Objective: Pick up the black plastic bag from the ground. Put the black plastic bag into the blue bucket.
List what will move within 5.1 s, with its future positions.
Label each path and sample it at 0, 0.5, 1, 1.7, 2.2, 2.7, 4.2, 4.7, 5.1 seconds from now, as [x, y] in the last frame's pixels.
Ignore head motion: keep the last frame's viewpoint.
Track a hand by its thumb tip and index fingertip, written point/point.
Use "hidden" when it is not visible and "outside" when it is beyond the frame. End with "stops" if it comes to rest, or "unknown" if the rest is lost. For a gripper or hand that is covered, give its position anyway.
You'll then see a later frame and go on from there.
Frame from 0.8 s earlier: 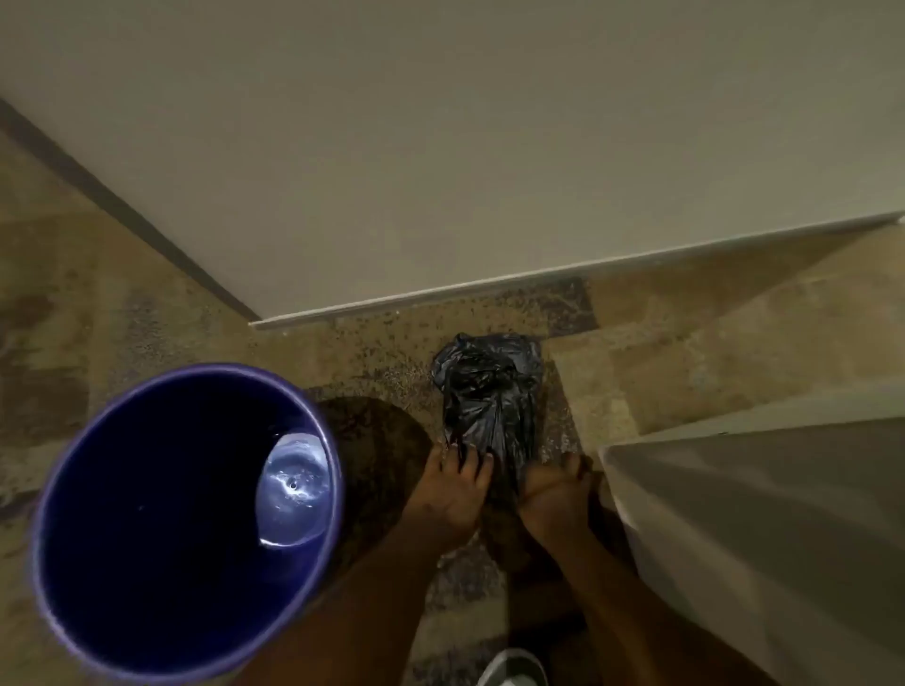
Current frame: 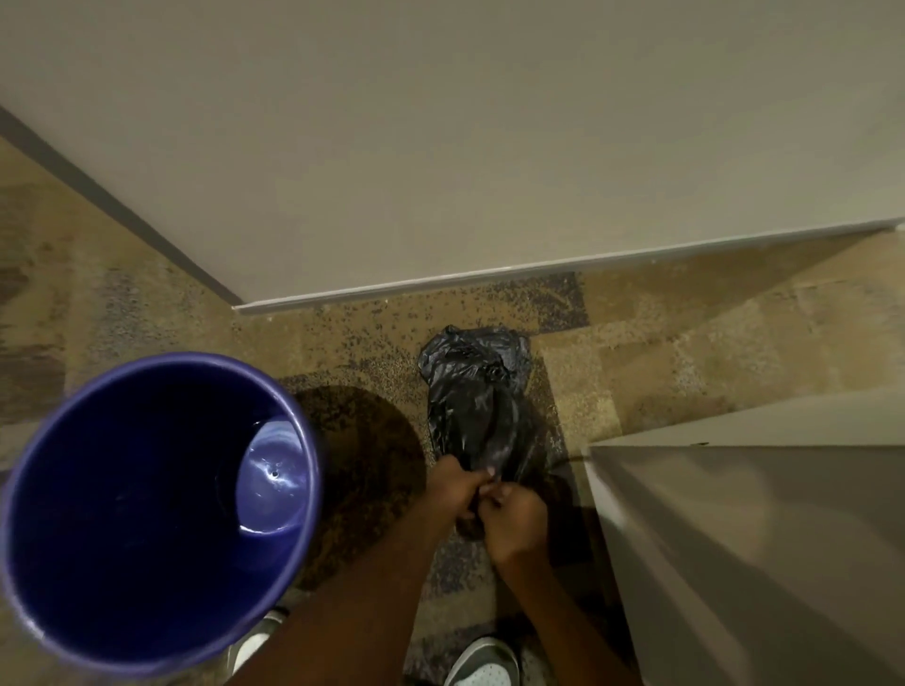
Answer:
black plastic bag: [481, 431] [349, 496] hidden outside [96, 536] [159, 479] outside [179, 426] [192, 445]
left hand: [493, 470]/[477, 483] [175, 437]/[238, 434] unknown
right hand: [487, 493]/[478, 501] [455, 620]/[496, 543] outside outside [162, 390]/[215, 355] [233, 309]/[258, 310] [160, 431]/[238, 461] [301, 314]/[309, 342] [339, 402]/[327, 405]

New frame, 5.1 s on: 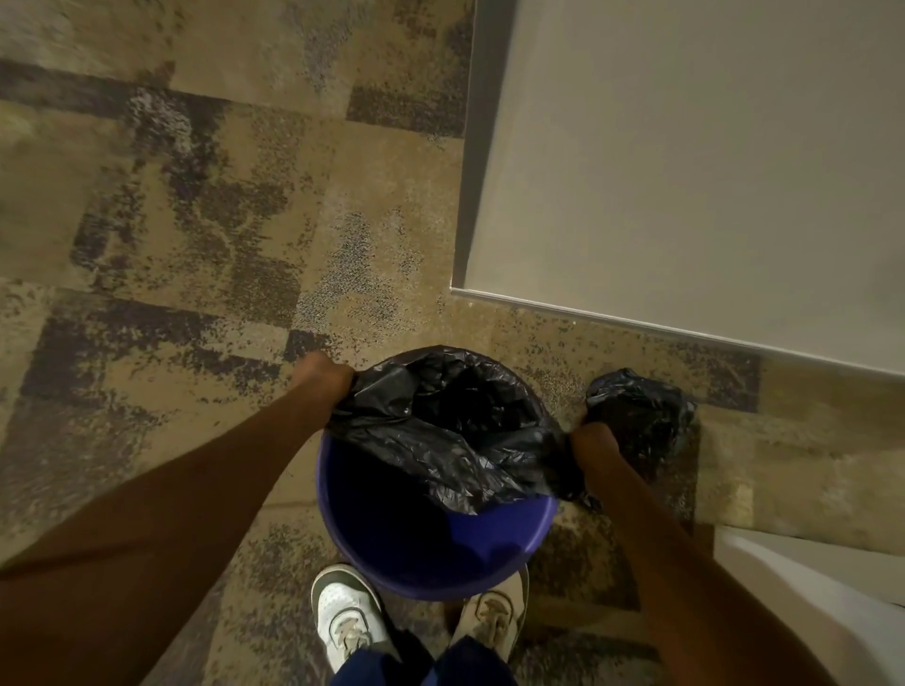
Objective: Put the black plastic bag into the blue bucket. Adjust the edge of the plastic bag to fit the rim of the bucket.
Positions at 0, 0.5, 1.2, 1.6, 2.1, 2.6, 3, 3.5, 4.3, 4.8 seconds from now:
black plastic bag: [452, 427] [452, 425] [460, 452] [443, 473] [441, 472] [447, 472] [427, 480] [421, 482] [456, 463] [453, 462]
left hand: [351, 375]/[342, 386] [419, 433]/[397, 475] [379, 531]/[383, 512] [316, 547]/[337, 537] [321, 547]/[343, 513] [293, 510]/[310, 485] [359, 440]/[332, 424] [317, 415]/[321, 425] [374, 481]/[330, 428] [374, 452]/[316, 406]
right hand: [568, 433]/[569, 438] [559, 483]/[551, 502] [577, 548]/[534, 543] [496, 596]/[510, 583] unknown

